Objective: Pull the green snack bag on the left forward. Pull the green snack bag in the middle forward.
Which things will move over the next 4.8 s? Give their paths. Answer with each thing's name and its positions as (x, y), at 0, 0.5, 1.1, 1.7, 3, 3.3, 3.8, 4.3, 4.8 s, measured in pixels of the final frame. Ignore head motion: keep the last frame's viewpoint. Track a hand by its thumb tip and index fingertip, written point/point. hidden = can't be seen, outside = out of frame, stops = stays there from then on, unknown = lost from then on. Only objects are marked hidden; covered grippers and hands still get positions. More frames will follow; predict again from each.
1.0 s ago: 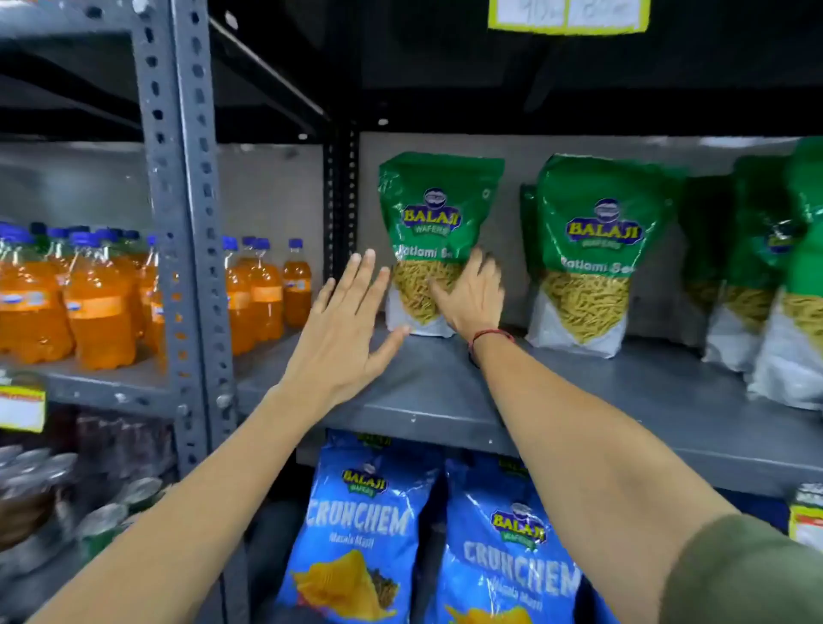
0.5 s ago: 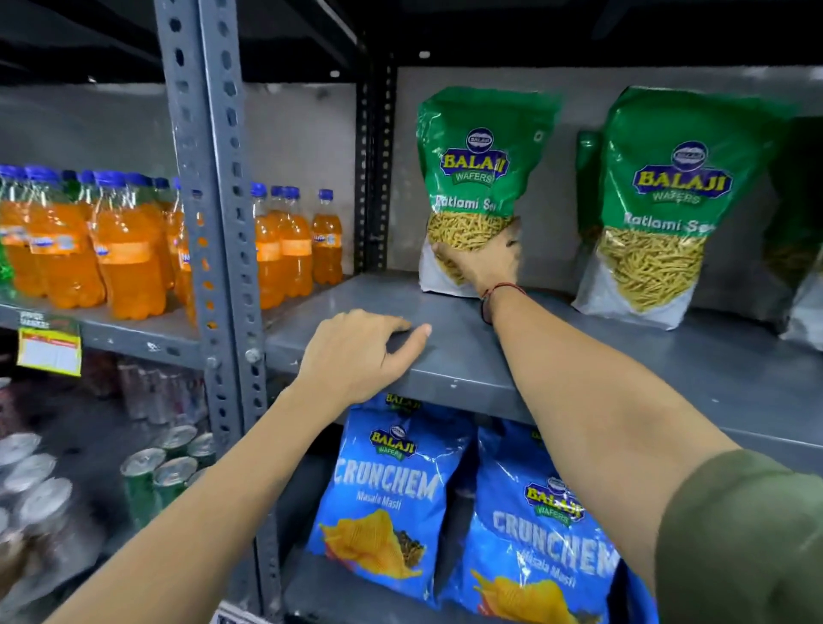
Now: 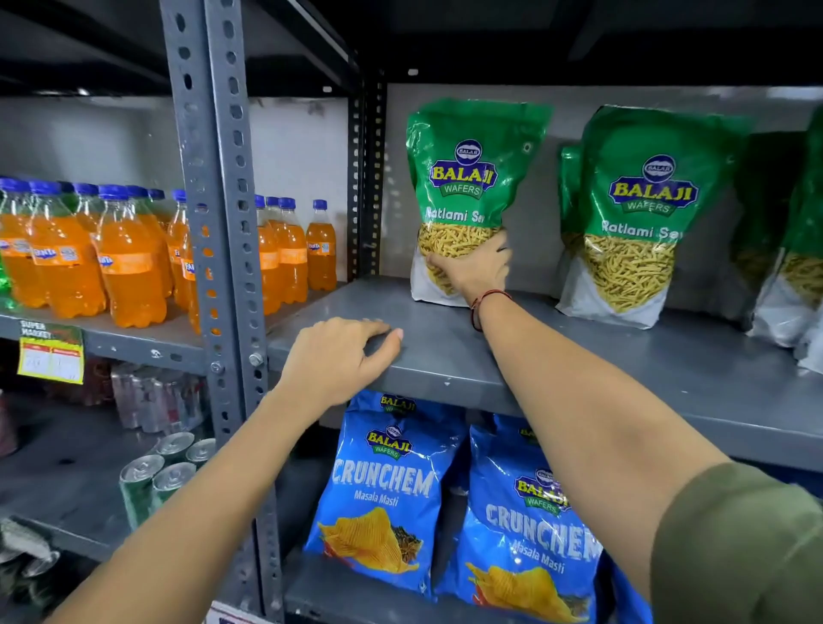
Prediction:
green Balaji Ratlami Sev snack bag: (642, 216) (642, 216) (642, 216) (642, 216) (646, 213) (648, 214) (676, 216) (729, 213) (737, 213)
left hand: (401, 332)/(394, 329) (392, 340)/(380, 324) (400, 341)/(376, 325) (405, 349)/(384, 333) (631, 379)/(573, 386) (631, 378)/(573, 379) (640, 404)/(560, 375) (645, 413)/(560, 393) (648, 427)/(566, 389)
right hand: (424, 253)/(499, 235) (414, 266)/(504, 233) (402, 280)/(508, 237) (415, 284)/(523, 239) (594, 264)/(681, 253) (597, 267)/(681, 254) (614, 283)/(723, 264) (655, 311)/(801, 278) (686, 366)/(788, 283)

